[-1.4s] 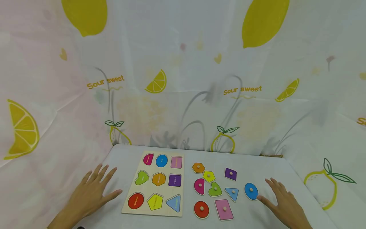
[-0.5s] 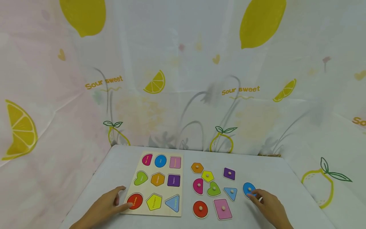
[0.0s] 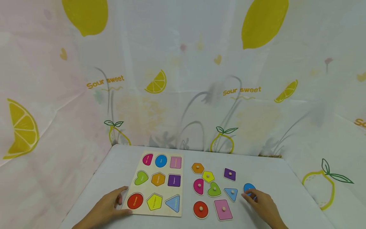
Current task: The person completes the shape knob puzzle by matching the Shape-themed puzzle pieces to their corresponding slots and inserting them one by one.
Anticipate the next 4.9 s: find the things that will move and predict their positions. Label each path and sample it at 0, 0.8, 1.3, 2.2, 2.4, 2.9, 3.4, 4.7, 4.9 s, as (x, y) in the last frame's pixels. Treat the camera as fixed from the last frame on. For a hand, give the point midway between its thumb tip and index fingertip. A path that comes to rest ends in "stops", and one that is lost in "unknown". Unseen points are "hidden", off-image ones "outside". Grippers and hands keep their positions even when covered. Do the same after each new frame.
light blue triangle puzzle piece: (232, 193) (232, 193) (231, 193) (231, 193) (231, 192) (228, 192) (223, 193) (207, 196) (204, 197)
right hand: (240, 195) (235, 194) (231, 196) (229, 194) (230, 193) (227, 192) (222, 193) (205, 196) (202, 196)

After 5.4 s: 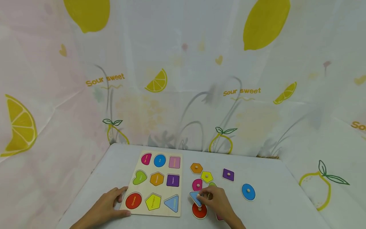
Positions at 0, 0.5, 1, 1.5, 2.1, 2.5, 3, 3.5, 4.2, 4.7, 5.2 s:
light blue triangle puzzle piece: (197, 198) (189, 199) (181, 201) (174, 203) stops
right hand: (194, 197) (185, 199) (178, 201) (171, 202) (168, 203) (168, 204) (175, 195) (189, 186) (202, 177) stops

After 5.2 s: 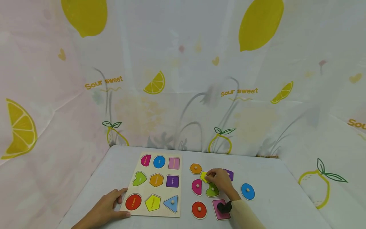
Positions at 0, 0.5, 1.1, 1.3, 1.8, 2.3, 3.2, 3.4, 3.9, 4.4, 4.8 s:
yellow pentagon puzzle piece: (205, 177) (206, 176) (200, 176) (198, 177) (189, 180) (179, 185) (163, 197) (161, 199) (156, 202) (153, 202) (152, 203)
right hand: (203, 178) (204, 177) (198, 176) (195, 178) (186, 181) (175, 187) (159, 198) (156, 200) (152, 203) (149, 204) (148, 204)

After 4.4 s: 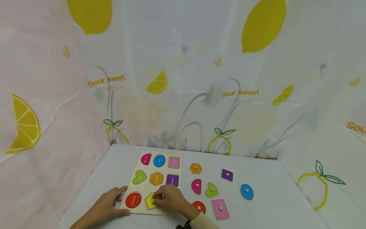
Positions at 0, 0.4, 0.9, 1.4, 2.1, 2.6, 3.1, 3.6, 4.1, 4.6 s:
red circle puzzle piece: (199, 207) (199, 207) (199, 207) (199, 207) (200, 210) (199, 207) (190, 202) (175, 200) (162, 198) (151, 199)
right hand: (148, 202) (148, 203) (167, 201) (194, 206) (193, 210) (195, 208) (186, 202) (172, 200) (158, 198) (147, 200)

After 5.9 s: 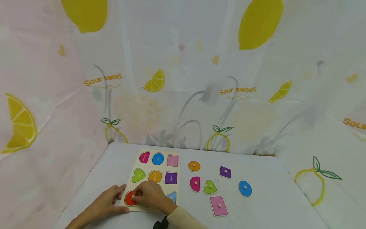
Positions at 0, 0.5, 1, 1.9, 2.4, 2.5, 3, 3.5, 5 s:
purple square puzzle piece: (225, 172) (225, 172) (225, 172) (225, 172) (225, 172) (225, 172) (225, 172) (225, 172) (215, 172)
right hand: (129, 199) (128, 198) (128, 197) (173, 176) (205, 169) (210, 169) (223, 173) (224, 173) (213, 173)

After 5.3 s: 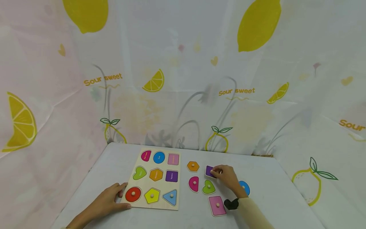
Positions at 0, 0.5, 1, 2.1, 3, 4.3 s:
purple square puzzle piece: (211, 172) (205, 171) (199, 171) (183, 172) (172, 174) (171, 175)
right hand: (209, 172) (203, 172) (197, 173) (180, 173) (169, 175) (169, 176)

